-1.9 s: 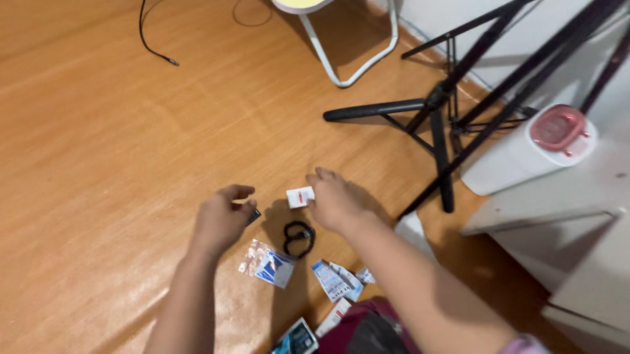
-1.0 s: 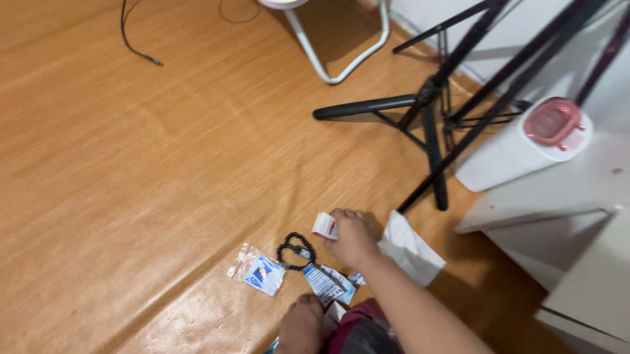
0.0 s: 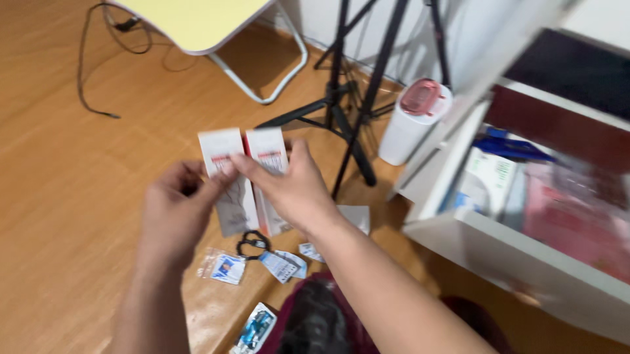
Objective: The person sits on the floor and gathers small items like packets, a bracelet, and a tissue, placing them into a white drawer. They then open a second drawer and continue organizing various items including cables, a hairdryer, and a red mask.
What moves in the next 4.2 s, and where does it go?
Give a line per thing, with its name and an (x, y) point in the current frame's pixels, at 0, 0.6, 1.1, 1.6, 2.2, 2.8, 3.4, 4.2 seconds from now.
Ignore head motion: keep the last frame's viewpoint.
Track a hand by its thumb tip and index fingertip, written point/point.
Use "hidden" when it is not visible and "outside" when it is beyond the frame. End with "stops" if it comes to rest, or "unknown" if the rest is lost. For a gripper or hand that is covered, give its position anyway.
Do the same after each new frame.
white and red cream box: (271, 179) outside (579, 222) (563, 248) (578, 243) (597, 244) hidden hidden
white and red cream box: (229, 182) outside (559, 203) (546, 232) (559, 226) (552, 222) hidden hidden
blue foil Rexona sachet: (255, 329) (255, 329) (255, 329) (255, 329) (255, 329) (255, 329) (255, 329) (269, 340)
left hand: (229, 169)/(223, 173) (618, 82)/(531, 115) (557, 185)/(513, 188) (533, 219)/(501, 218) (549, 199)/(511, 208) (440, 176)/(439, 166) (463, 127)/(431, 129) outside/(251, 338)
right hand: (237, 153)/(262, 141) outside/(608, 96) (584, 214)/(576, 180) (560, 244)/(570, 204) (590, 238)/(589, 206) (586, 219)/(578, 200) (539, 215)/(537, 178) (269, 271)/(278, 250)

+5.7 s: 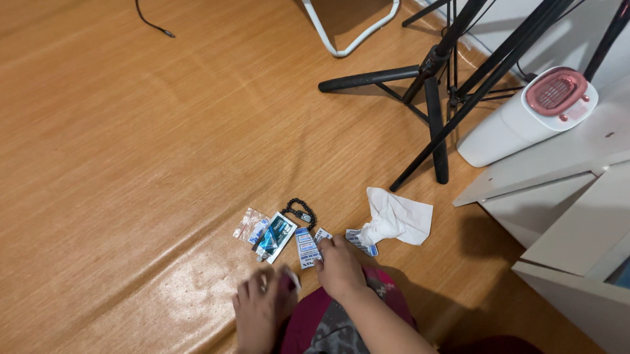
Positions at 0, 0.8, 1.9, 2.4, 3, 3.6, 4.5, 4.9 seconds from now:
black bead bracelet: (299, 213) (299, 213) (299, 213) (308, 202) (348, 209) (350, 222) hidden hidden
blue foil Rexona sachet: (275, 237) (275, 237) (298, 227) (285, 225) (281, 226) (322, 224) hidden hidden
small white-framed hand mirror: (289, 280) (268, 227) (260, 223) (258, 227) (251, 226) (277, 210) outside outside
small clear bag of ID photos: (252, 227) (252, 227) (282, 235) hidden hidden hidden hidden hidden
left hand: (288, 296)/(278, 268) (272, 234)/(253, 228) (278, 232)/(271, 230) (277, 235)/(262, 232) (274, 236)/(266, 233) (301, 232)/(292, 220) outside outside
right hand: (317, 261)/(322, 249) (316, 259)/(321, 240) (300, 249)/(310, 230) (317, 230)/(311, 207) (336, 222)/(346, 209) (317, 224)/(316, 219) outside outside

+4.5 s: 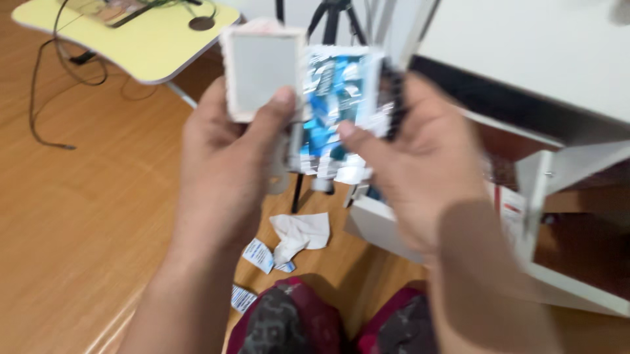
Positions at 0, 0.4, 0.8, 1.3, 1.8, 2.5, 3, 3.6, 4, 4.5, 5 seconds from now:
black bead bracelet: (391, 101) (589, 123) (540, 158) (533, 149) (489, 148) (463, 153) (470, 144) (471, 146) (467, 148) (458, 151) (482, 152)
blue foil Rexona sachet: (336, 113) (522, 142) (494, 172) (488, 166) (425, 150) (414, 194) (407, 173) (401, 196) (409, 201) (396, 204) (397, 207)
small white-framed hand mirror: (263, 75) (450, 96) (409, 184) hidden hidden hidden hidden hidden hidden hidden hidden
small clear bag of ID photos: hidden hidden hidden hidden (449, 156) (433, 168) (423, 176) hidden hidden hidden hidden
left hand: (284, 96)/(279, 78) (455, 113)/(439, 112) (412, 198)/(399, 190) (469, 167)/(443, 152) (410, 139)/(399, 117) (405, 167)/(394, 157) (381, 148)/(389, 141) (377, 174)/(378, 175) (392, 175)/(420, 186) (387, 203)/(404, 167) (466, 147)/(450, 143)
right hand: (349, 137)/(348, 103) (518, 149)/(518, 137) (489, 177)/(499, 160) (483, 169)/(473, 149) (457, 153)/(460, 138) (447, 156)/(444, 141) (460, 146)/(462, 130) (462, 144)/(466, 131) (462, 150)/(463, 136) (455, 153)/(454, 138) (477, 140)/(464, 139)

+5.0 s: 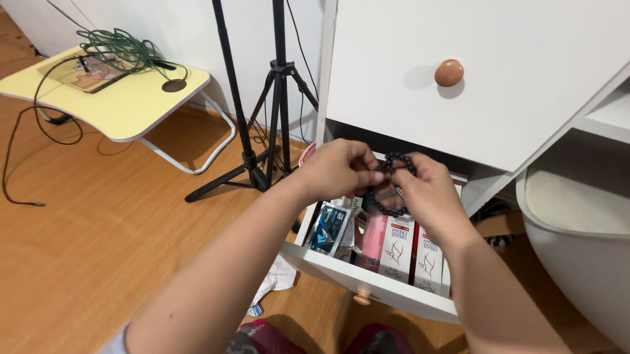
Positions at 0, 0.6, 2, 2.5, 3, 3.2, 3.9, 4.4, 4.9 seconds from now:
black bead bracelet: (392, 183) (361, 196) (374, 208) stops
crumpled white tissue: (278, 276) (278, 276) (278, 276) (278, 276) (284, 282) (281, 285) (279, 287) (215, 293) (206, 287)
torn blue and white wrapper piece: outside outside outside (235, 338) (252, 308) (254, 308) (225, 286) (211, 275) (212, 275)
small blue and white wrapper scrap: (255, 311) (255, 311) (255, 311) (263, 321) (255, 306) (255, 303) hidden hidden hidden
left hand: (379, 180)/(371, 177) (345, 193)/(341, 189) (193, 299)/(189, 283) (220, 338)/(219, 326) (247, 302)/(243, 280) (249, 304)/(249, 283) (241, 285)/(227, 267) (203, 264)/(222, 278) (195, 254)/(208, 270)
right hand: (393, 172)/(385, 172) (371, 204)/(377, 175) (206, 263)/(214, 254) (261, 334)/(265, 331) (260, 315)/(259, 304) (260, 314)/(254, 301) (285, 298)/(292, 288) (222, 288)/(224, 274) (190, 278)/(201, 269)

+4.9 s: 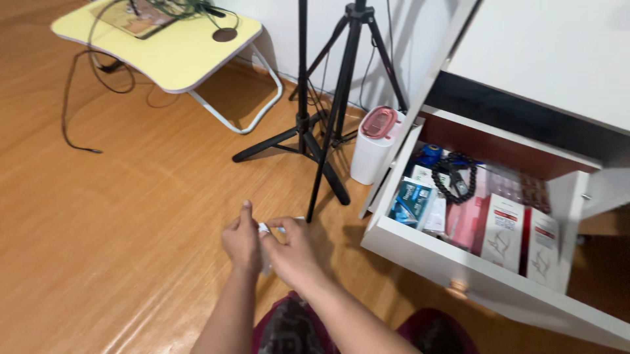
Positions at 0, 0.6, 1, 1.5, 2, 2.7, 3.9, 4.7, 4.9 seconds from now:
crumpled white tissue: (264, 241) (292, 239) (328, 208) (410, 138) hidden hidden hidden hidden hidden
torn blue and white wrapper piece: (263, 230) (279, 240) hidden hidden hidden hidden hidden hidden hidden
torn white and light blue wrapper piece: (296, 220) (296, 220) (320, 222) (413, 159) hidden hidden hidden hidden hidden
shallow white drawer with wooden knob: (468, 275) (468, 275) (468, 275) (468, 275) (468, 275) (468, 275) (458, 262) (473, 193) (471, 184)
left hand: (248, 207)/(257, 225) (282, 261)/(277, 251) (318, 247)/(318, 222) (373, 135)/(362, 147) (568, 141)/(527, 148) (588, 158)/(553, 157) (570, 256)/(548, 248) (574, 151)/(555, 153) (566, 138)/(550, 142)
right hand: (262, 230)/(269, 222) (394, 104)/(360, 96) (433, 116)/(404, 115) (492, 141)/(460, 140) (544, 130)/(506, 130) (520, 151)/(497, 156) (544, 285)/(569, 261) (548, 187)/(585, 154) (540, 174)/(574, 142)

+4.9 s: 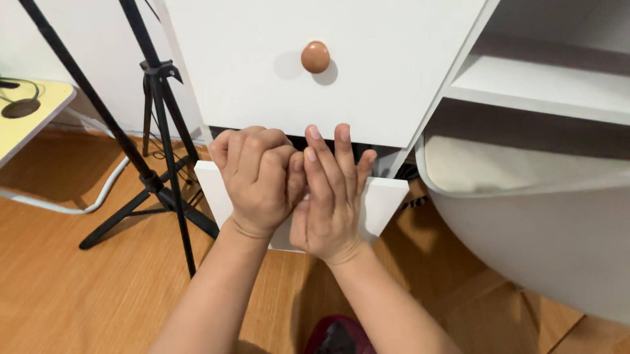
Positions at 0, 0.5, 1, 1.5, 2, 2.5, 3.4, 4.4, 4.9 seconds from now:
shallow white drawer with wooden knob: (299, 205) (299, 190) (301, 189) (302, 188) (302, 188) (302, 188) hidden hidden hidden
deep white drawer with wooden knob: (315, 59) (315, 59) (315, 59) (315, 59) (315, 59) (315, 59) (301, 133) (250, 183) (254, 234)
left hand: (301, 146)/(290, 154) (295, 134)/(285, 139) (298, 139)/(289, 143) (293, 143)/(291, 142) (332, 133)/(316, 107) (342, 98)/(335, 40) (319, 166)/(314, 163) (263, 243)/(243, 191) (259, 317)/(237, 278)
right hand: (313, 187)/(312, 147) (311, 170)/(305, 130) (303, 156)/(302, 134) (298, 159)/(296, 131) (326, 182)/(347, 110) (341, 161)/(348, 44) (320, 151)/(325, 100) (281, 304)/(280, 191) outside/(279, 256)

